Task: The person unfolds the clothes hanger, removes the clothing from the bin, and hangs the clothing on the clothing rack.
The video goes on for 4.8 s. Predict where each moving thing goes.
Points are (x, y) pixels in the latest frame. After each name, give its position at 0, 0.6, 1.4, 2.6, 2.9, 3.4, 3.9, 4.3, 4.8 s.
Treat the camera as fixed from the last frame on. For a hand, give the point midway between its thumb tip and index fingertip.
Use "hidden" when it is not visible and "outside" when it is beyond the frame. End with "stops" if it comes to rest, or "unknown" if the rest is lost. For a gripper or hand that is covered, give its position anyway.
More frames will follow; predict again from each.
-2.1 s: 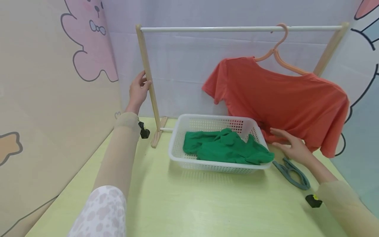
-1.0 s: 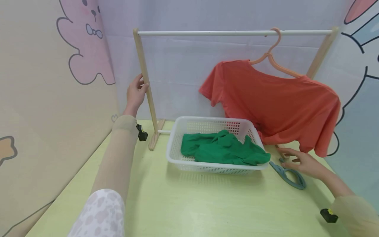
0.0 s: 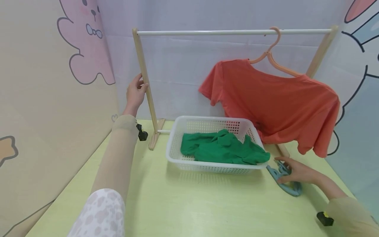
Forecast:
teal folding hanger: (285, 179) (284, 180) (286, 165) (263, 121) (254, 116) (242, 112) (237, 111) (234, 111) (232, 111)
left hand: (144, 77) (145, 77) (145, 77) (145, 77) (145, 77) (145, 77) (145, 78) (143, 76) (179, 79)
right hand: (275, 170) (277, 168) (286, 150) (271, 105) (262, 100) (250, 96) (245, 95) (243, 95) (241, 95)

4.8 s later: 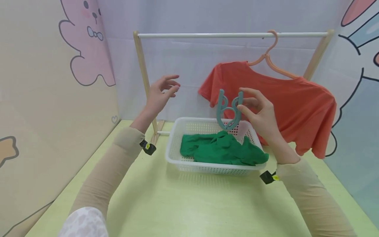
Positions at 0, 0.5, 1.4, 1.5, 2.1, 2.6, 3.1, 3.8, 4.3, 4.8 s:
teal folding hanger: (229, 113) (225, 116) (222, 119) (223, 119) (219, 119) (223, 111) (228, 99) (220, 101) (217, 106) (215, 106)
left hand: (178, 81) (208, 94) (204, 98) (202, 97) (200, 95) (190, 93) (196, 105) (204, 113) (201, 116) (199, 116)
right hand: (239, 97) (234, 100) (246, 101) (249, 101) (243, 113) (252, 111) (254, 108) (245, 115) (239, 119) (250, 109)

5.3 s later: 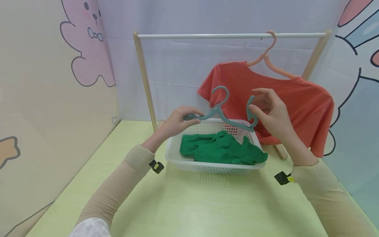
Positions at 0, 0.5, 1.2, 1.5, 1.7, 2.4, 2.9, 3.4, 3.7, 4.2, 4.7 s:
teal folding hanger: (218, 109) (210, 105) (207, 99) (206, 97) (207, 98) (216, 103) (218, 105) (225, 106) (225, 105) (220, 113) (231, 106)
left hand: (201, 119) (193, 114) (191, 109) (191, 107) (192, 109) (200, 112) (197, 114) (192, 107) (189, 104) (189, 104) (178, 103)
right hand: (251, 99) (263, 98) (272, 110) (271, 115) (268, 118) (248, 118) (250, 120) (256, 122) (256, 121) (253, 125) (264, 121)

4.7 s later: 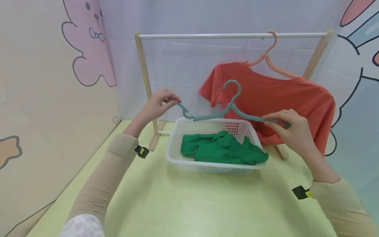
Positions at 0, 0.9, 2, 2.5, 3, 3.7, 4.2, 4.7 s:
teal folding hanger: (231, 106) (229, 106) (235, 101) (238, 102) (242, 103) (265, 96) (265, 94) (262, 93)
left hand: (178, 103) (183, 114) (183, 105) (186, 106) (189, 107) (196, 118) (209, 132) (213, 146)
right hand: (265, 121) (261, 122) (262, 126) (260, 125) (266, 125) (287, 123) (287, 121) (285, 120)

